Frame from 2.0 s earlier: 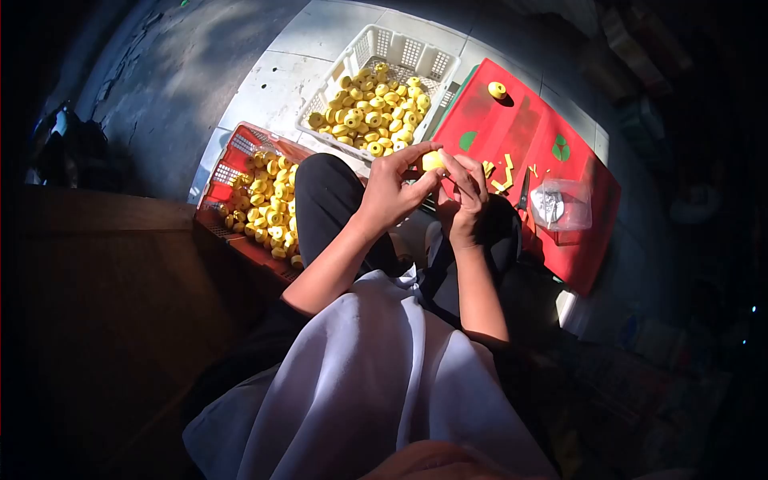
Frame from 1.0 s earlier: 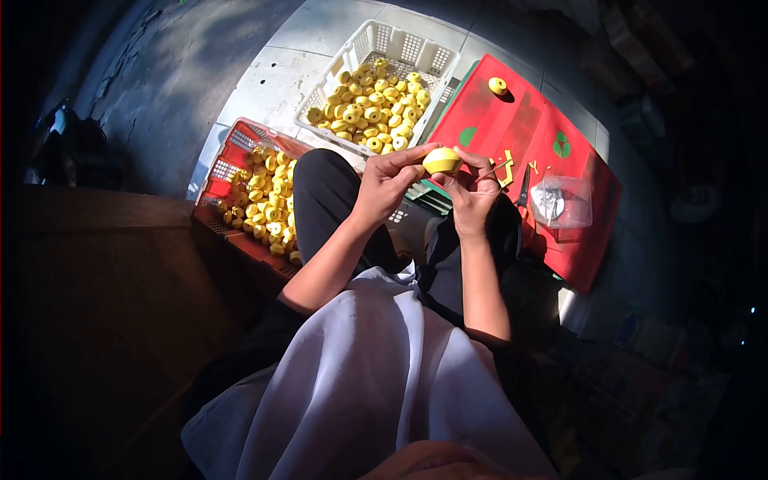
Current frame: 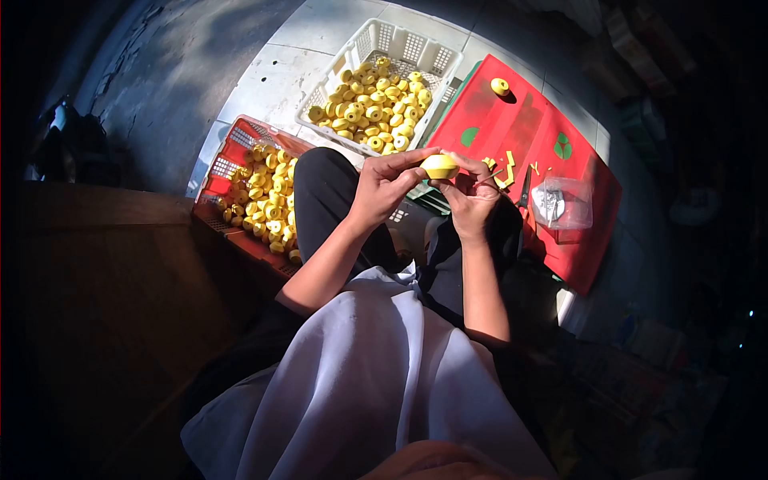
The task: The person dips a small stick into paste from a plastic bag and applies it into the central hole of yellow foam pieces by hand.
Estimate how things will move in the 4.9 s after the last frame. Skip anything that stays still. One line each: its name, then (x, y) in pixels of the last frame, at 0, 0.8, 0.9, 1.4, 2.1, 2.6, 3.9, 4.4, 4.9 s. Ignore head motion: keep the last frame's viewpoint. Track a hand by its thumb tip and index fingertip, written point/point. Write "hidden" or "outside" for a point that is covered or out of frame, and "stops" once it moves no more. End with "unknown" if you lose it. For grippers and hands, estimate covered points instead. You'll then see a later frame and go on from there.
yellow foam piece: (439, 167) (435, 164) (435, 167) (429, 171) (429, 173) (432, 173) (430, 170) (431, 185) (429, 177)
left hand: (422, 170)/(433, 149) (416, 162)/(430, 149) (418, 169)/(428, 148) (422, 178)/(430, 151) (419, 184)/(429, 153) (420, 185)/(431, 153) (420, 168)/(432, 149) (434, 181)/(440, 157) (414, 159)/(434, 158)
right hand: (434, 181)/(452, 158) (429, 181)/(446, 153) (428, 182)/(444, 154) (427, 184)/(440, 162) (425, 189)/(440, 164) (429, 189)/(443, 165) (437, 173)/(438, 161) (457, 158)/(448, 156) (443, 169)/(444, 162)

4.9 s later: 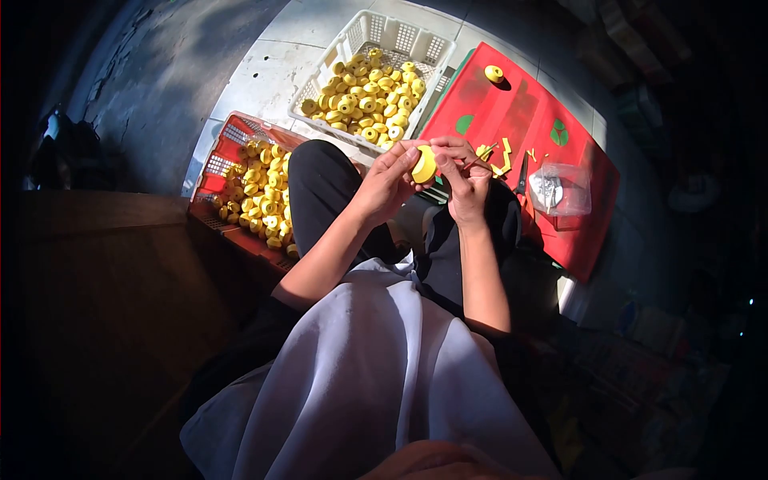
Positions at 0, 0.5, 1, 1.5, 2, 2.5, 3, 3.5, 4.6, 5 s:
yellow foam piece: (424, 164) (426, 173) (419, 151) (431, 148) (434, 149) (435, 149) (432, 149) (431, 151) (471, 156) (474, 156)
thin green stick: (484, 154) (482, 147) (479, 164) (475, 181) (477, 182) (479, 180) (475, 184) (476, 186) (523, 160) (525, 161)
left hand: (408, 147)/(429, 145) (416, 157)/(437, 157) (430, 153)/(429, 129) (443, 164)/(435, 130) (429, 151)/(436, 128) (422, 153)/(432, 127) (428, 161)/(428, 128) (426, 161)/(429, 132) outside outside
right hand: (438, 156)/(439, 149) (438, 156)/(438, 153) (430, 171)/(436, 145) (427, 166)/(445, 145) (432, 167)/(451, 147) (434, 168)/(451, 147) (431, 166)/(447, 147) (432, 165)/(446, 148) (470, 178)/(484, 141) (472, 180)/(488, 143)

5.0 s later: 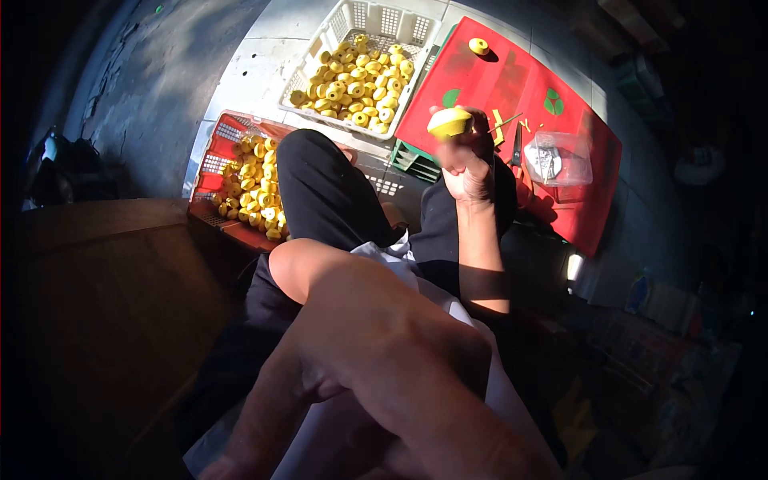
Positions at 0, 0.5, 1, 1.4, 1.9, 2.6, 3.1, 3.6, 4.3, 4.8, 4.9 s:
yellow foam piece: (449, 122) (447, 122) (454, 119) (443, 120) (452, 117) (442, 133) (383, 147) (459, 156) hidden hidden hidden
wooden paste stick: (553, 175) (553, 175) (553, 175) (553, 175) (553, 175) (553, 175) (555, 166) (547, 157) (548, 148) stops
thin green stick: (504, 122) (501, 123) (511, 124) (488, 164) (494, 170) (487, 179) hidden hidden (591, 149) (585, 146) (583, 146)
left hand: outside (453, 478)/outside (516, 386)/(554, 385) (456, 137)/(449, 100) (451, 111)/(461, 108) (422, 103)/(437, 116) (378, 116)/(393, 128) (471, 141)/(471, 129) (565, 210)/(539, 169) stops
right hand: (449, 147)/(464, 107) (446, 146)/(461, 105) (454, 141)/(465, 108) (441, 140)/(460, 114) (450, 142)/(472, 119) (440, 146)/(460, 124) (566, 174)/(576, 164) (571, 174)/(573, 171) (587, 155)/(584, 159) (578, 153)/(575, 157) (576, 153)/(573, 157)

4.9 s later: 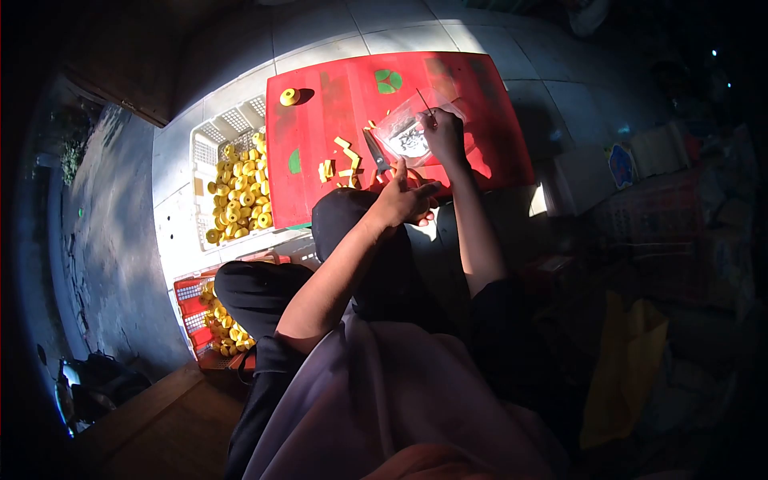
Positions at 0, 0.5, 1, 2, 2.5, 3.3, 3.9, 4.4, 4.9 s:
yellow foam piece: hidden (399, 192) (324, 195) (315, 208) (314, 212) (314, 215) (316, 218) (309, 219) (309, 224)
wooden paste stick: (412, 126) (438, 123) (408, 167) (389, 181) (388, 188) (383, 196) (377, 206) (446, 115) (421, 122)
thin green stick: (424, 101) (489, 98) (479, 148) (449, 183) (447, 197) (435, 220) (459, 142) (468, 108) (424, 103)
left hand: (433, 188)/(397, 162) (396, 200)/(387, 163) (306, 201)/(321, 181) (298, 212)/(313, 189) (295, 215)/(312, 193) (286, 213)/(319, 204) (287, 210)/(322, 197) (281, 217)/(315, 198) (280, 229)/(304, 200)
right hand: (422, 114)/(424, 119) (462, 112)/(455, 117) (430, 165)/(422, 162) (394, 185)/(388, 179) (390, 193)/(386, 189) (380, 205)/(378, 200) (366, 220)/(366, 213) (460, 119)/(461, 112) (425, 116)/(425, 112)

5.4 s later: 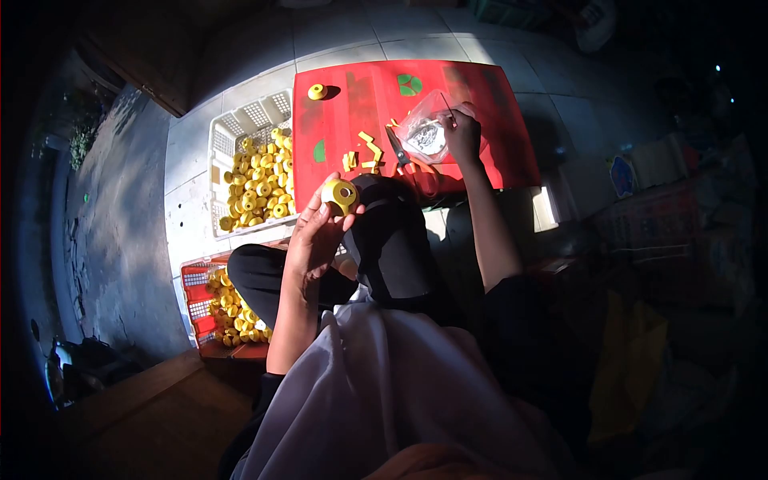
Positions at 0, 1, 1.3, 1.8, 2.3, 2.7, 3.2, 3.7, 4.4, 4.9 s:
yellow foam piece: (341, 197) (307, 211) (288, 220) (294, 223) (296, 220) (296, 221) (302, 210) stops
wooden paste stick: (437, 122) (434, 119) (427, 122) (433, 120) (434, 119) (439, 120) (363, 179) (340, 195) (331, 204) (329, 205)
thin green stick: (446, 103) (445, 100) (426, 106) (441, 101) (443, 102) (464, 101) (439, 145) (394, 170) (381, 206) hidden
left hand: (327, 205)/(336, 177) (290, 220)/(306, 200) (274, 234)/(286, 214) (280, 235)/(294, 215) (283, 235)/(297, 214) (283, 234)/(298, 210) (279, 214)/(303, 200) stops
right hand: (442, 115)/(443, 114) (440, 114)/(442, 113) (427, 118)/(429, 116) (438, 114)/(439, 113) (438, 113)/(441, 115) (446, 112)/(452, 116) (393, 163)/(386, 163) (357, 188)/(349, 185) (344, 204)/(335, 199) (338, 203)/(335, 198)

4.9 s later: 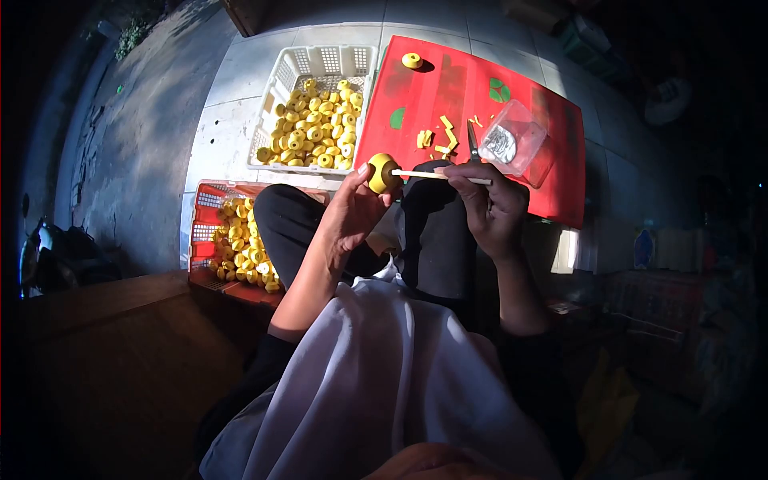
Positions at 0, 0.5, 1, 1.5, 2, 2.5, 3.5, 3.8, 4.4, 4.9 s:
yellow foam piece: (384, 173) (380, 174) (376, 178) (370, 181) (346, 191) (356, 192) (359, 181) (358, 181) (353, 176) (360, 185)
wooden paste stick: (442, 176) (433, 180) (429, 180) (422, 178) (409, 200) (410, 203) (407, 185) (403, 186) (449, 168) (403, 178)
thin green stick: hidden hidden hidden hidden (479, 232) (475, 242) (467, 220) (465, 226) (537, 213) (459, 214)
left hand: (361, 164)/(386, 163) (359, 162)/(385, 165) (355, 160)/(384, 170) (350, 163)/(378, 172) (323, 179)/(353, 184) (333, 175)/(365, 182) (336, 164)/(370, 174) (336, 164)/(368, 174) (358, 188)/(354, 158) (366, 202)/(351, 167)
right hand: (452, 179)/(451, 172) (441, 181)/(443, 175) (434, 180)/(438, 176) (430, 178)/(432, 173) (429, 201)/(428, 194) (433, 204)/(421, 199) (430, 185)/(417, 184) (425, 186)/(414, 183) (475, 170)/(469, 163) (417, 179)/(415, 170)

